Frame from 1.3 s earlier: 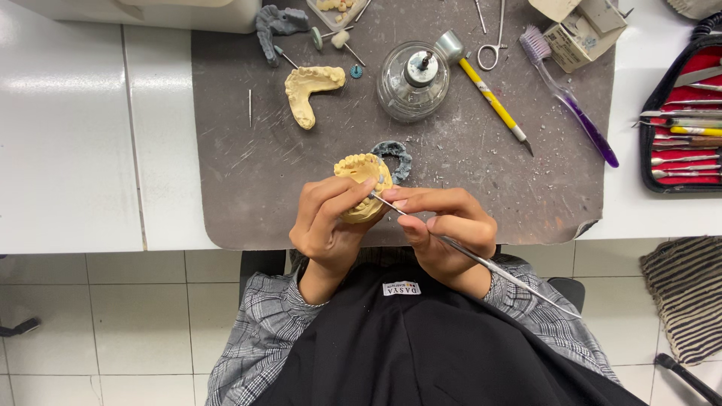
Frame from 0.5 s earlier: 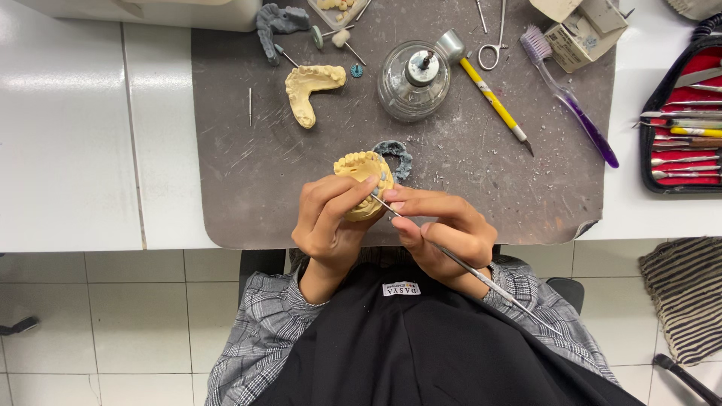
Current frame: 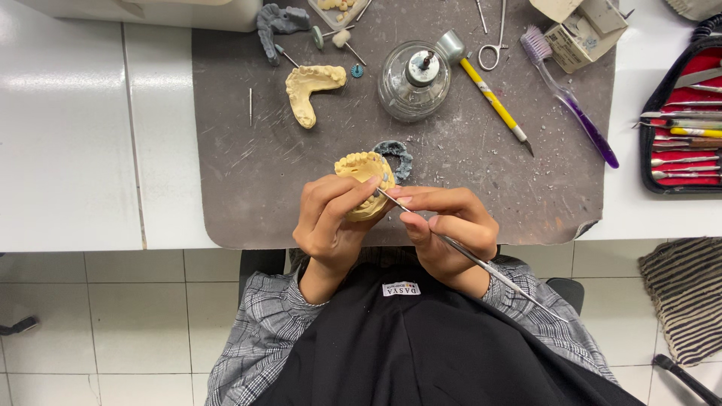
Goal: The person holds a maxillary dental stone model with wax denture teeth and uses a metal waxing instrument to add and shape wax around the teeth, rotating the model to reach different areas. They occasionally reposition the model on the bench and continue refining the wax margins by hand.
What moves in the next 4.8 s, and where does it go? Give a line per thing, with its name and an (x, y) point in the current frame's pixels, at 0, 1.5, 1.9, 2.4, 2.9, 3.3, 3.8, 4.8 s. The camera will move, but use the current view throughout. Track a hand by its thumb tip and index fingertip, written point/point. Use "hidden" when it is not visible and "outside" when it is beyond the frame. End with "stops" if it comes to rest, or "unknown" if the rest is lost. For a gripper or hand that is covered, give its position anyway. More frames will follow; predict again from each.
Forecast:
yellow upper-jaw dental stone model: (364, 185) (369, 183) (370, 185) (370, 187) (368, 189) (360, 192) (373, 190) (399, 196)
double-ended metal waxing instrument: (472, 256) (482, 246) (476, 250) (470, 255) (473, 257) (471, 262) (492, 225) (480, 255)
left hand: (389, 201)/(370, 180) (397, 201)/(375, 176) (398, 202)/(374, 177) (397, 204)/(371, 178) (397, 206)/(371, 184) (387, 206)/(364, 189) (398, 217)/(373, 182) (374, 206)/(383, 133)
right hand: (405, 223)/(435, 227) (412, 219)/(444, 213) (409, 221)/(441, 217) (403, 223)/(438, 222) (408, 221)/(435, 228) (406, 222)/(433, 226) (453, 209)/(468, 191) (451, 253)/(458, 231)

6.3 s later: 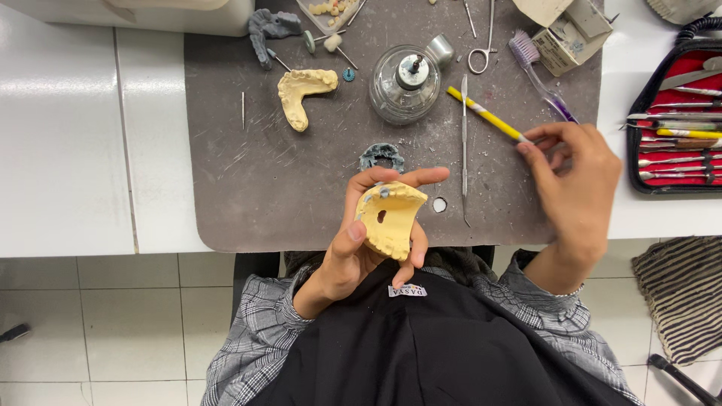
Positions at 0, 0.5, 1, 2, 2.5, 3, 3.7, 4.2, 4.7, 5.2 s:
yellow upper-jaw dental stone model: (389, 219) (406, 216) (422, 229) (420, 236) (409, 229) (410, 231) (420, 256) (420, 261) (418, 262) (413, 244)
yellow-handled carving knife: (495, 121) (632, 166) (507, 273) (494, 276) (515, 271) (509, 283) (503, 301) (503, 307) (500, 309) (555, 251)
left hand: (356, 215)/(394, 167) (368, 223)/(414, 168) (400, 271)/(417, 190) (402, 288)/(414, 201) (428, 286)/(400, 214) (427, 280)/(405, 218) (421, 299)/(406, 263) (425, 299)/(408, 282) (424, 315)/(406, 273) (365, 244)/(422, 199)
right hand: (524, 148)/(537, 140) (585, 184)/(603, 159) (445, 248)/(479, 243) (434, 259)/(465, 256) (462, 263)/(494, 253) (449, 266)/(483, 262) (447, 294)/(489, 291) (443, 300)/(491, 301) (443, 292)/(489, 296) (517, 231)/(553, 211)

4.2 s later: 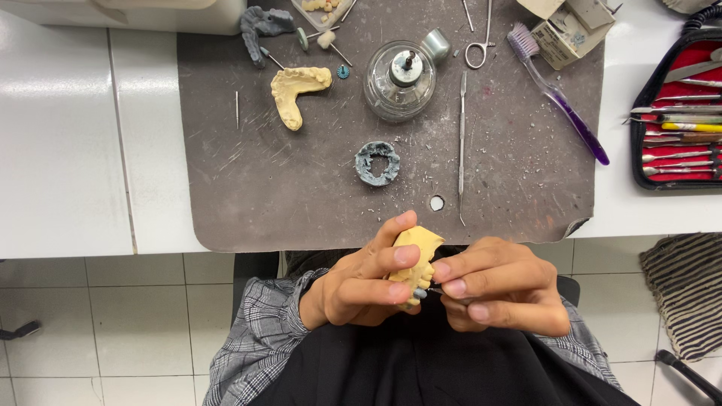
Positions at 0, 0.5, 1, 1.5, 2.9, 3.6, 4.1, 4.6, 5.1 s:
yellow upper-jaw dental stone model: (414, 262) (412, 262) (406, 245) (401, 239) (387, 231) (383, 226) (364, 212) (363, 202) (363, 201)
double-ended metal waxing instrument: (461, 147) (461, 147) (461, 147) (461, 147) (461, 147) (461, 147) (461, 147) (469, 148) (554, 146)
yellow-handled carving knife: (496, 309) (493, 312) (551, 252) (543, 181) (505, 264) (501, 280) (530, 121) (515, 108) (515, 108)
left hand: (420, 299)/(401, 283) (419, 316)/(398, 275) (357, 245)/(417, 198) (383, 274)/(402, 188) (426, 278)/(367, 210) (424, 269)/(363, 211) (413, 254)/(346, 186) (386, 214)/(353, 173) (392, 202)/(369, 162)
right hand: (437, 302)/(485, 303) (437, 293)/(483, 298) (513, 231)/(550, 210) (501, 178)/(511, 168) (471, 255)/(494, 233) (473, 283)/(495, 246) (510, 147)/(530, 129) (463, 166)/(483, 154) (545, 135)/(549, 136)

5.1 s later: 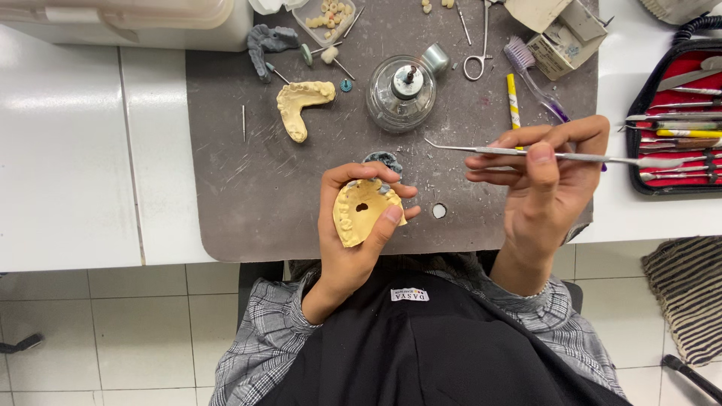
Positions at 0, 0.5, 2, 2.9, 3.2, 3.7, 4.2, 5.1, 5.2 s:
yellow upper-jaw dental stone model: (368, 210) (374, 190) (379, 207) (392, 213) (394, 209) stops
double-ended metal waxing instrument: (553, 156) (517, 127) (497, 119) (518, 156) (527, 162) (531, 171) (529, 173) (528, 166) (528, 166)
left hand: (397, 210)/(373, 172) (408, 204)/(367, 152) (418, 223)/(363, 171) (432, 231)/(377, 171) (429, 226)/(373, 171) stops
right hand: (544, 144)/(548, 144) (503, 128)/(520, 126) (488, 126)/(487, 108) (513, 166)/(528, 154) (504, 183)/(520, 165) (496, 190)/(517, 172) (491, 190)/(513, 174) (492, 188)/(514, 168) (492, 188)/(514, 168)

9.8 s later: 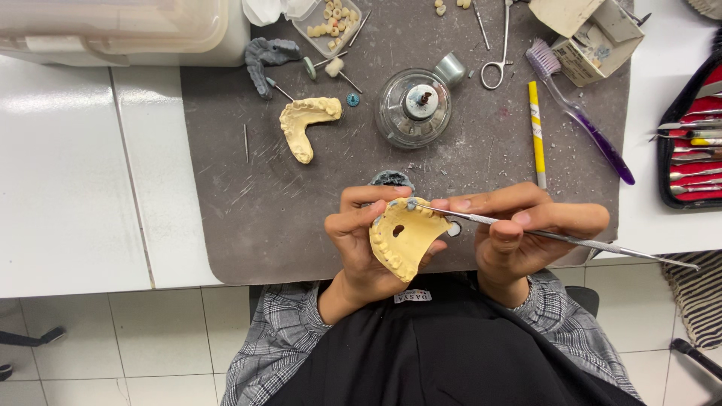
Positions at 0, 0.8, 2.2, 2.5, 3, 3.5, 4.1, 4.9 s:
yellow upper-jaw dental stone model: (405, 236) (403, 236) (397, 213) (401, 223) (410, 233) (419, 234) stops
double-ended metal waxing instrument: (555, 236) (556, 238) (521, 172) (520, 172) (542, 232) (547, 267) (540, 267) (536, 267)
left hand: (445, 248)/(379, 203) (443, 247)/(378, 204) (397, 252)/(355, 159) (405, 272)/(377, 179) (434, 285)/(390, 195) (444, 285)/(405, 200) stops
right hand: (508, 233)/(531, 204) (508, 233)/(531, 206) (496, 157)/(514, 151) (492, 155)/(511, 148) (520, 226)/(528, 202) (493, 243)/(538, 235) (490, 244)/(531, 235) (485, 245)/(529, 236)

